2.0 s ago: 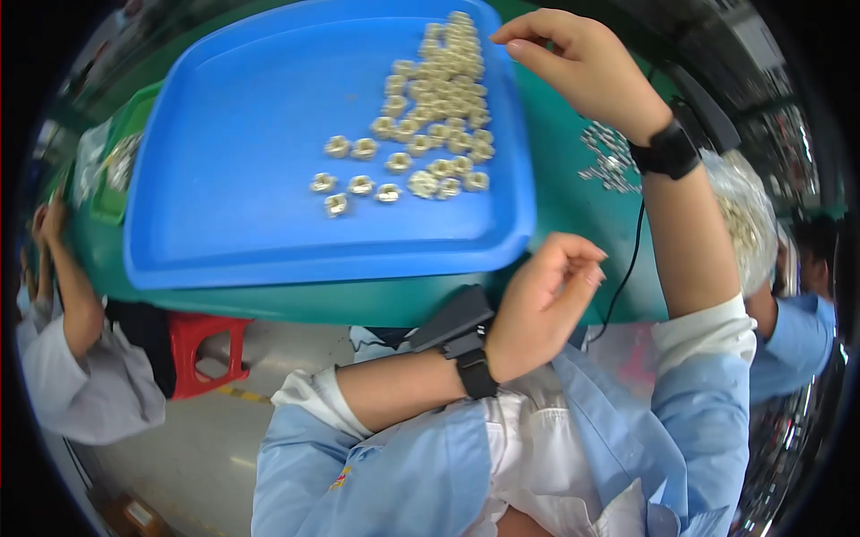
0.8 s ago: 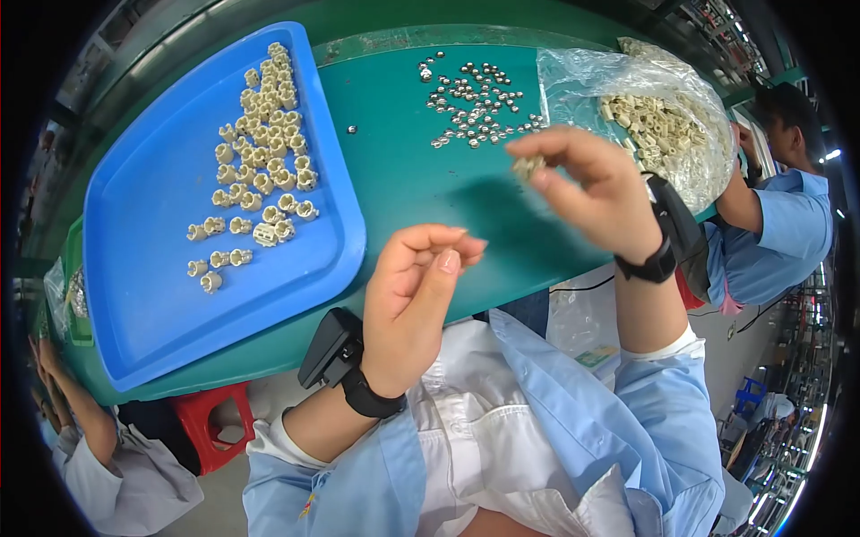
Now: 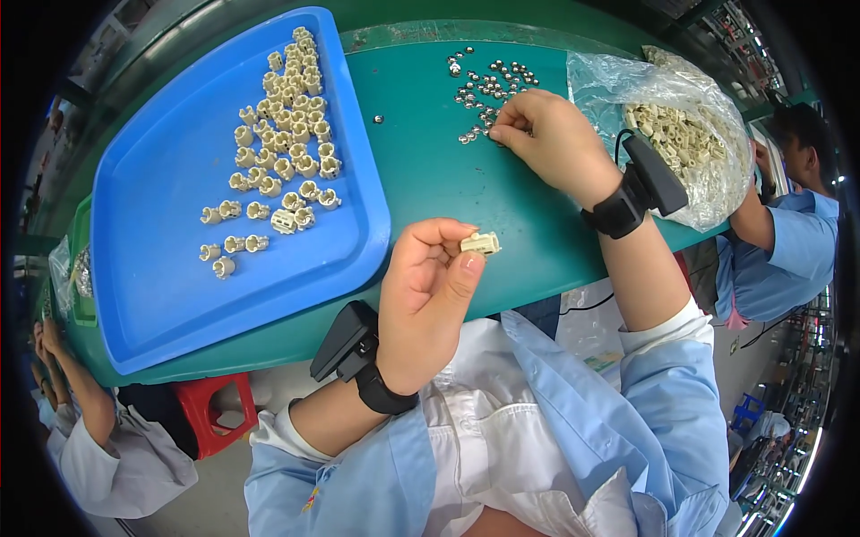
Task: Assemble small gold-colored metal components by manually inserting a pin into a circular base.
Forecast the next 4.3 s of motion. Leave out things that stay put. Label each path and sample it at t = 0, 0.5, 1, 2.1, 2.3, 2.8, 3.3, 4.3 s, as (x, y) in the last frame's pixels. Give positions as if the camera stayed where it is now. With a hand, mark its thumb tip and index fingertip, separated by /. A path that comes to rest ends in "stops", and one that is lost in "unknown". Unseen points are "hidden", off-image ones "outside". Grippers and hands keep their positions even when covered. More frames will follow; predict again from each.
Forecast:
right hand: (504, 131)/(509, 126) (524, 110)/(516, 100) (525, 102)/(523, 96) (531, 98)/(524, 90) (532, 96)/(528, 91) (535, 100)/(528, 89) (548, 124)/(530, 112) (520, 180)/(506, 179)

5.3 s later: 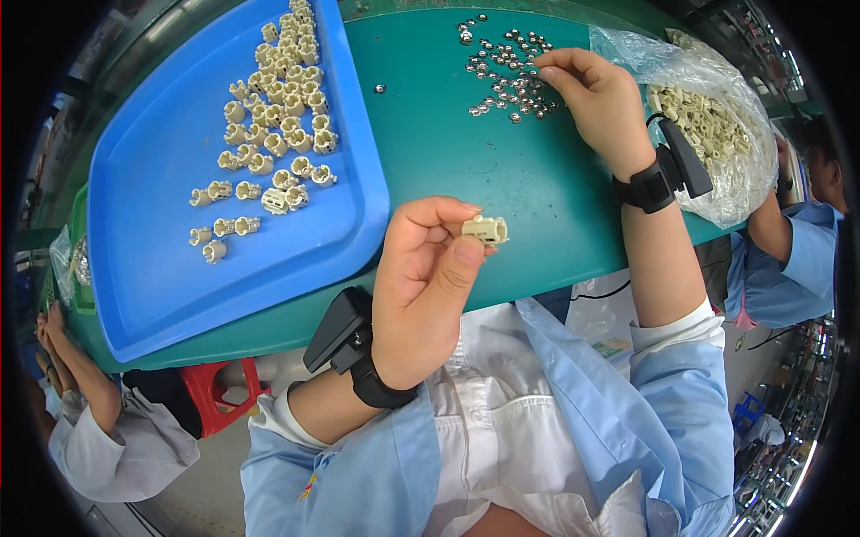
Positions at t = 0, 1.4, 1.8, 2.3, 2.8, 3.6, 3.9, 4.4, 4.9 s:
cream plastic socket: (485, 230) (486, 223) (481, 238) (478, 243) (479, 252) (483, 258) (503, 272) (492, 266) (488, 281)
small silver metal cap: (537, 71) (505, 208) hidden hidden hidden hidden hidden hidden hidden
left hand: (470, 244)/(473, 212) (470, 234)/(469, 206) (469, 253)/(459, 228) (466, 254)/(460, 228) (470, 265)/(460, 240) (480, 278)/(467, 253) (490, 288)/(482, 266) (478, 275)/(472, 254) (477, 287)/(483, 277)
right hand: (551, 71)/(543, 59) (515, 213)/(503, 184) (501, 230)/(489, 215) (501, 242)/(499, 232) (500, 247)/(502, 235) (498, 267)/(517, 249) (512, 279)/(529, 263) (501, 270)/(520, 258) (501, 276)/(511, 274)

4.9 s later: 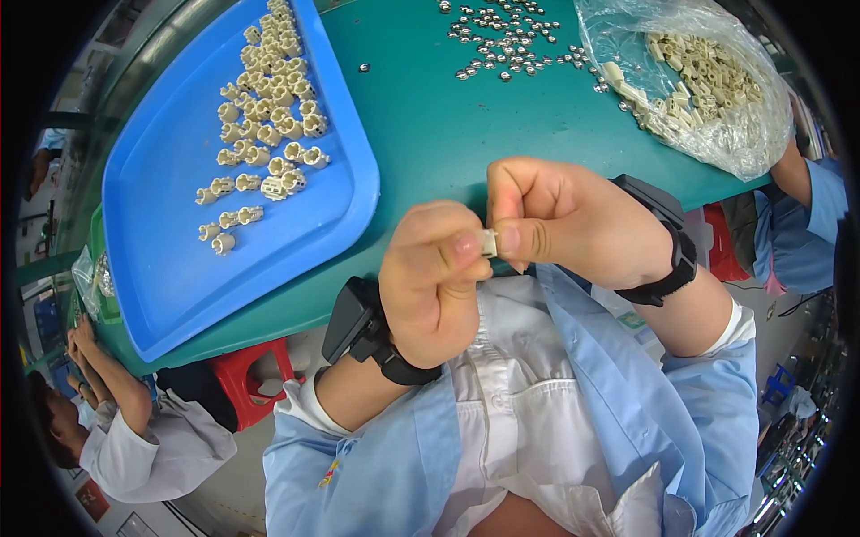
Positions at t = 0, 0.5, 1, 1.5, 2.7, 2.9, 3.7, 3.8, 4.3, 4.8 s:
cream plastic socket: (488, 243) (464, 210) (453, 162) (237, 48) hidden hidden hidden hidden hidden hidden
cream plastic socket: hidden hidden hidden hidden hidden hidden (523, 211) (511, 206) (499, 208) (499, 210)
left hand: (478, 251)/(478, 237) (440, 216)/(449, 198) (425, 204)/(443, 170) (500, 222)/(496, 186) (495, 229)/(489, 200) (486, 227)/(481, 202) (522, 228)/(509, 184) (507, 230)/(491, 184) (490, 216)/(489, 192) (486, 218)/(489, 196)
right hand: (500, 235)/(513, 235) (475, 229)/(472, 194) (474, 173)/(447, 132) (243, 42)/(250, 27) (676, 80)/(681, 77) (665, 61)/(671, 56) (543, 209)/(537, 178) (537, 199)/(534, 178) (540, 42)/(539, 33) (554, 23)/(546, 21)

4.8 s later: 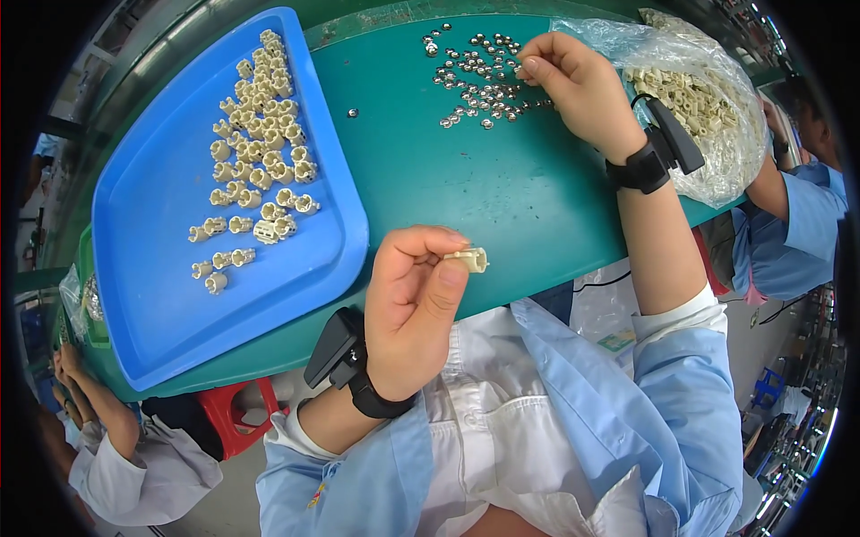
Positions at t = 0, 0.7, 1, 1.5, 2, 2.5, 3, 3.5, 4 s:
cream plastic socket: (468, 259) (461, 256) (452, 246) (449, 249) (455, 264) (448, 260) (292, 150) (264, 191) (306, 225)
small silver metal cap: (520, 70) (496, 158) (476, 227) hidden hidden hidden hidden hidden hidden
left hand: (455, 267)/(458, 246) (443, 261)/(449, 240) (426, 247)/(439, 222) (429, 242)/(432, 226) (441, 269)/(434, 252) (417, 251)/(438, 230) (458, 256)/(458, 220) (508, 268)/(509, 238) (509, 273)/(510, 247)
right hand: (528, 65)/(520, 62) (544, 84)/(520, 78) (492, 222)/(477, 201) (468, 254)/(464, 236) (465, 261)/(463, 246) (465, 275)/(466, 242) (324, 151)/(302, 119) (298, 182)/(275, 166) (349, 200)/(314, 191)

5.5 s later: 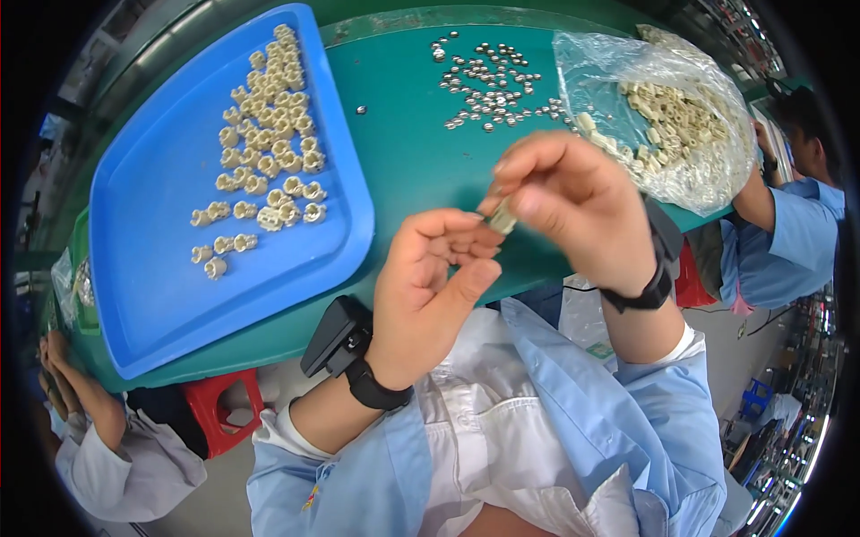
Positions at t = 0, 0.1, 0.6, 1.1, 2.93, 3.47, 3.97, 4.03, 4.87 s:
cream plastic socket: (503, 216) (475, 228) (453, 236) (460, 240) (456, 241) (453, 236) (452, 242) (452, 242) (456, 259)
small silver metal cap: hidden hidden hidden hidden (518, 97) (478, 226) hidden hidden hidden
left hand: (487, 258)/(473, 223) (477, 256)/(459, 219) (462, 260)/(434, 222) (471, 260)/(465, 216) (443, 251)/(446, 222) (441, 248)/(440, 214) (444, 255)/(429, 230) (448, 261)/(430, 236) (448, 274)/(441, 252)
right hand: (522, 201)/(506, 171) (492, 225)/(479, 196) (480, 241)/(468, 221) (535, 111)/(526, 97) (528, 97)/(517, 87) (491, 216)/(480, 210) (469, 235)/(466, 225) (470, 238)/(467, 228) (473, 258)/(473, 250)

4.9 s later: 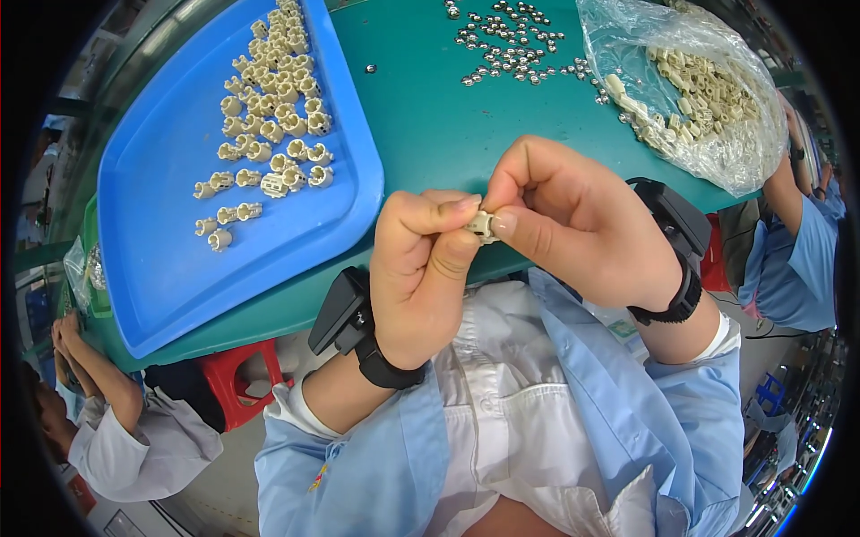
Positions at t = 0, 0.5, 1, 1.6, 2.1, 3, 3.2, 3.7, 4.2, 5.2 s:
cream plastic socket: (482, 226) (478, 230) (476, 230) (474, 228) (394, 102) (333, 191) stops
left hand: (472, 242)/(465, 217) (473, 247)/(460, 226) (466, 244)/(460, 221) (443, 233)/(455, 201) (490, 232)/(488, 181) (524, 240)/(514, 192) (521, 243)/(515, 205) (510, 239)/(509, 213) (508, 240)/(508, 214) (484, 219)/(486, 184)
right hand: (502, 225)/(502, 216) (496, 230)/(498, 220) (496, 226)/(503, 216) (480, 259)/(475, 204) (421, 125)/(367, 94) (377, 144)/(352, 129) (495, 37)/(489, 23) (664, 90)/(671, 75) (664, 67)/(663, 59) (547, 58)/(547, 46)

